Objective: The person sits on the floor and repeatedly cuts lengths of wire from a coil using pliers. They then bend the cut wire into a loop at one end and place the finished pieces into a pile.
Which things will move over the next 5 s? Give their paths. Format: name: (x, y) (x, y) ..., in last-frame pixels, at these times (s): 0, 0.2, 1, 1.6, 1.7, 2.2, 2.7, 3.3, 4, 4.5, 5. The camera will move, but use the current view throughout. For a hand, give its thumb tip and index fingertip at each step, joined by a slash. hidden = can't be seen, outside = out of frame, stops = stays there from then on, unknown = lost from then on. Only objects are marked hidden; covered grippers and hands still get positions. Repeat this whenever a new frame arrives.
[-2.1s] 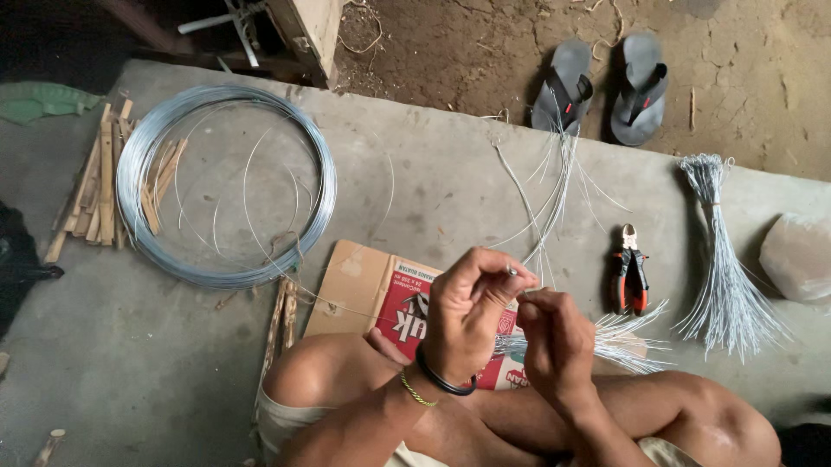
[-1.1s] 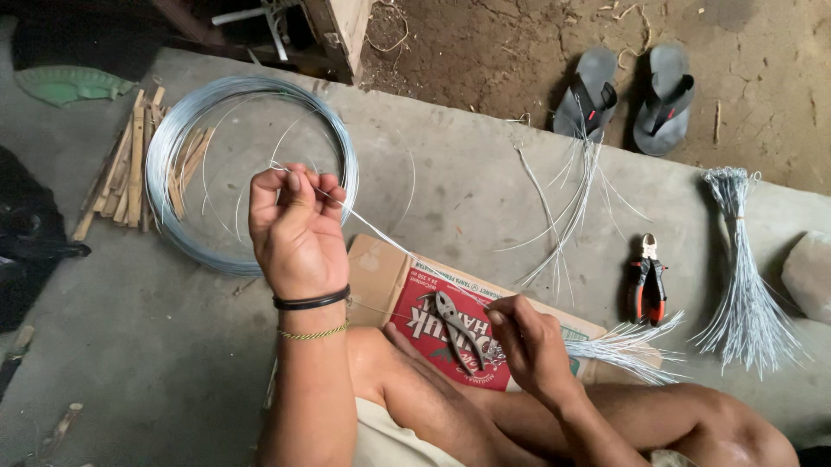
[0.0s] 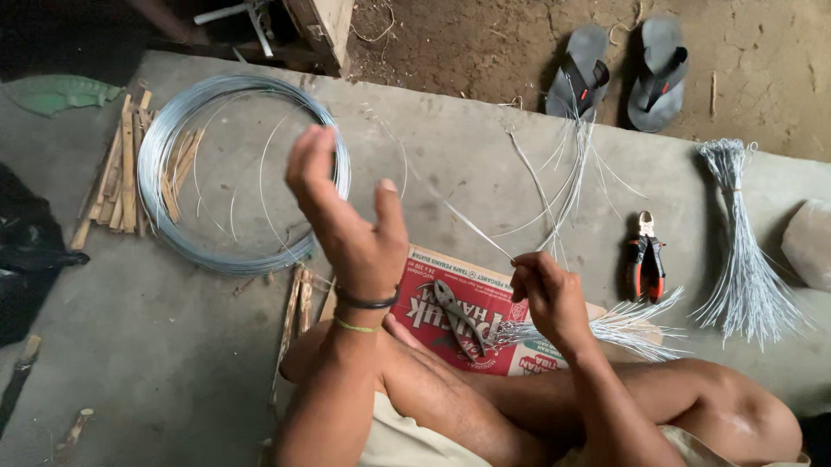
orange and black cutting pliers: (647, 254) (647, 254) (642, 249) (684, 260) (689, 265) (534, 276) (490, 286) (499, 285) (503, 284) (509, 283) (511, 284)
thin looped wire piece: (461, 218) (411, 219) (373, 258) (368, 253) (369, 253) (369, 251) (364, 245) (360, 243) (362, 244) (363, 247) (368, 249)
left hand: (391, 189)/(344, 147) (492, 246)/(513, 235) (477, 228)/(476, 227) (470, 226)/(473, 227) (468, 222)/(473, 223) (465, 231)/(471, 231) (459, 244)/(465, 244) (463, 240)/(464, 245) (470, 243)/(470, 242) (478, 244)/(478, 242) (486, 246)/(486, 245)
right hand: (521, 271)/(517, 266) (526, 280)/(518, 273) (629, 241)/(661, 231) (688, 260)/(681, 252) (688, 256)/(689, 255) (505, 289)/(510, 279) (466, 306)/(475, 281) (468, 298)/(477, 280) (469, 298)/(483, 278) (466, 303)/(475, 288) (465, 304)/(474, 304)

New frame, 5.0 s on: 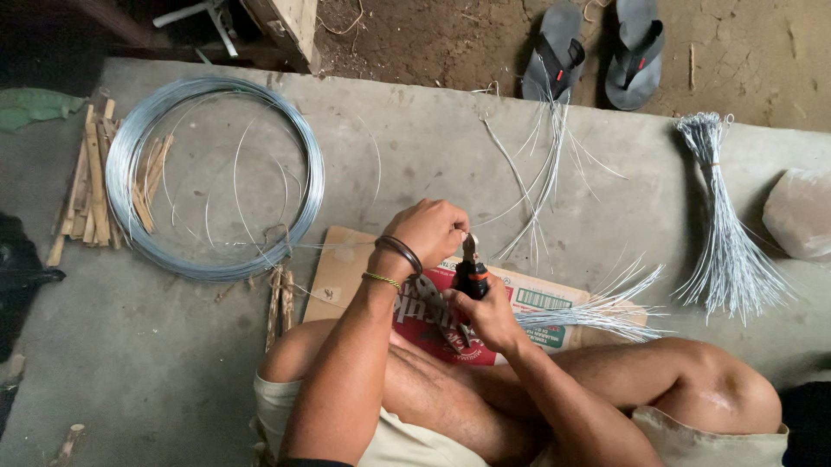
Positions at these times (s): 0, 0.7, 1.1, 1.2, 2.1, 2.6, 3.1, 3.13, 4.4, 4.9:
orange and black cutting pliers: (473, 274) (474, 268) (482, 260) (470, 259) (461, 269) stops
thin looped wire piece: (344, 245) (349, 246) (403, 234) (417, 231) (551, 201) (565, 160) (565, 160) (565, 160) hidden hidden
thin looped wire piece: hidden hidden hidden hidden hidden hidden hidden hidden (385, 180) (333, 189)
left hand: (461, 234)/(461, 233) (461, 228)/(460, 226) (455, 223)/(459, 220) (456, 221)/(460, 220) (549, 304)/(554, 302) (502, 235)/(509, 217) (483, 298)/(489, 299) (483, 298)/(489, 297) (289, 141)/(278, 139) (250, 153)/(236, 152)
right hand: (446, 293)/(456, 293) (451, 286)/(460, 287) (466, 272)/(482, 265) (459, 274)/(477, 251) (557, 228)/(542, 217) (566, 235)/(575, 219) (507, 309)/(499, 304) (509, 309)/(502, 301) (518, 317)/(507, 300) (467, 238)/(462, 228)

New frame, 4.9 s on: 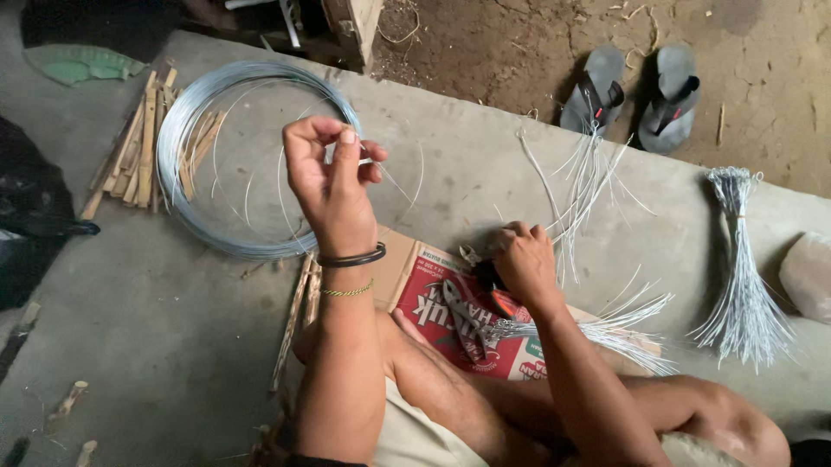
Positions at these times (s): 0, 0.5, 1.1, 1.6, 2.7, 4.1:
thin looped wire piece: (393, 183) (494, 212) (611, 248) (623, 257) (570, 235) (551, 241)
left hand: (346, 133)/(333, 130) (433, 144)/(441, 151) (589, 239)/(601, 223) (605, 260)/(612, 240) (573, 229)/(560, 228) (549, 244)/(549, 224)
right hand: (502, 251)/(497, 242) (583, 232)/(588, 234) (643, 285)/(646, 271) (644, 276)/(648, 265) (562, 260)/(583, 232) (564, 243)/(565, 244)

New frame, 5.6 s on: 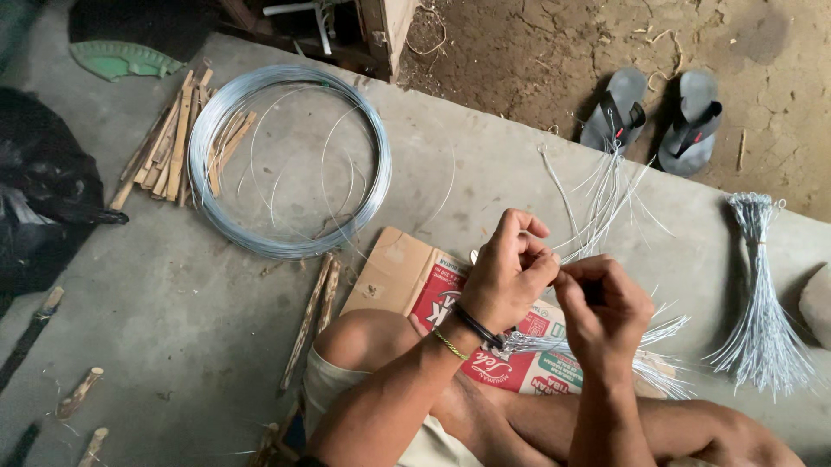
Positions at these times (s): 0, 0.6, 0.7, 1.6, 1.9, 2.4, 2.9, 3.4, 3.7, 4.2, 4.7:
thin looped wire piece: (558, 263) (573, 272) (572, 271) (575, 268) (576, 271) (574, 257) (569, 278) (558, 252) (571, 240) (572, 256) (553, 242)
left hand: (560, 258)/(548, 234) (579, 283)/(577, 270) (581, 280)/(574, 268) (565, 278)/(568, 265) (566, 282)/(565, 269) (570, 254)/(565, 254) (573, 291)/(570, 280) (552, 241)/(544, 248) (557, 254)/(561, 244) (569, 263)/(559, 256) (544, 236)/(538, 240)
right hand: (564, 274)/(569, 277) (589, 281)/(595, 288) (586, 280)/(594, 288) (590, 270)/(590, 277) (581, 277)/(583, 278) (573, 260)/(581, 271) (585, 285)/(566, 268) (554, 251)/(567, 263) (583, 244)/(584, 253) (584, 254)/(583, 273) (551, 243)/(563, 252)

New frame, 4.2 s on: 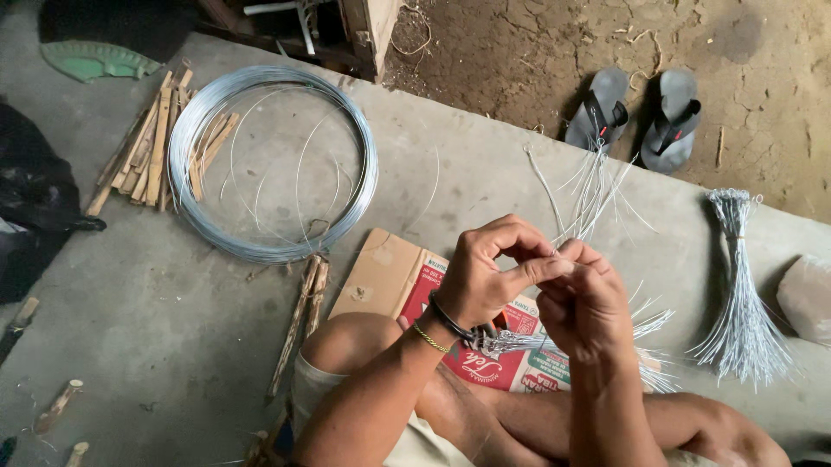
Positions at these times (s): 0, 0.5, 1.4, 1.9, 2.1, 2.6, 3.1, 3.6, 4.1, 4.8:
orange and black cutting pliers: (485, 313) (485, 313) (485, 313) (467, 281) (475, 286) (516, 264) stops
gray metal pliers: hidden hidden (467, 318) (470, 303) (470, 299) (472, 289) (491, 292) (524, 276) (530, 273) (547, 288)
thin looped wire piece: (561, 257) (543, 243) (510, 215) (470, 195) (475, 204) (511, 198) (531, 206) (567, 243) (572, 241) (584, 275)
left hand: (559, 265)/(549, 257) (533, 236)/(527, 241) (481, 208)/(481, 211) (437, 199)/(433, 195) (438, 203)/(436, 202) (462, 208)/(457, 209) (480, 217)/(474, 219) (517, 243)/(512, 243) (523, 249)/(519, 247) (539, 286)/(539, 258)
right hand: (572, 254)/(571, 273) (540, 243)/(552, 253) (545, 274)/(581, 276) (469, 311)/(490, 287) (484, 301)/(500, 294) (461, 310)/(486, 281) (479, 292)/(474, 288) (507, 278)/(516, 276) (515, 286)/(518, 269) (526, 285)/(538, 273)

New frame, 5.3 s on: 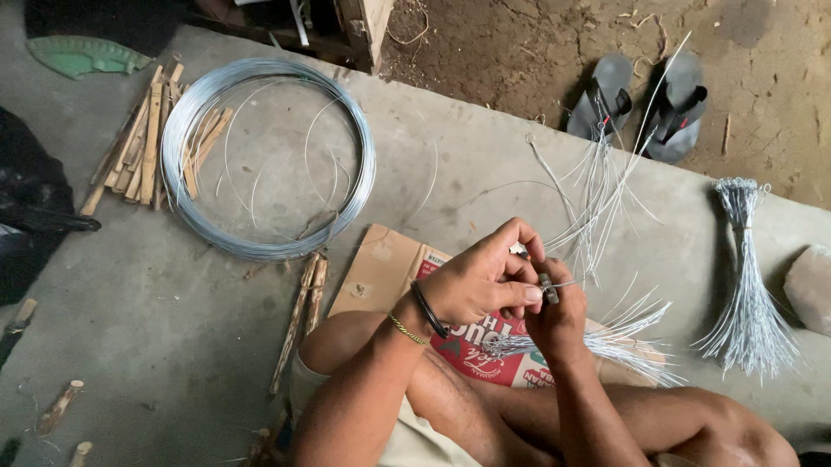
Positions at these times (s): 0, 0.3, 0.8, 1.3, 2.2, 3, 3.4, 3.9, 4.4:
gray metal pliers: (548, 291) (543, 295) (540, 288) (535, 279) (537, 286) (540, 287) (519, 297) (484, 314) (484, 314)
thin looped wire piece: (593, 266) (598, 260) (592, 247) (592, 216) (594, 209) (591, 214) (583, 191) (627, 251) (552, 271)
left hand: (536, 293)/(538, 262) (533, 299)/(531, 263) (524, 283)/(524, 249) (521, 262)/(534, 235) (533, 255)/(524, 222) (537, 267)/(551, 235) (513, 232)/(517, 219) (520, 258)/(524, 258) (557, 260)/(546, 264)
right hand: (523, 279)/(533, 258) (520, 281)/(526, 266) (527, 278)/(533, 271) (524, 287)/(530, 272) (515, 283)/(511, 279) (526, 293)/(526, 275) (479, 297)/(488, 283) (549, 282)/(561, 269) (556, 283)/(553, 279)

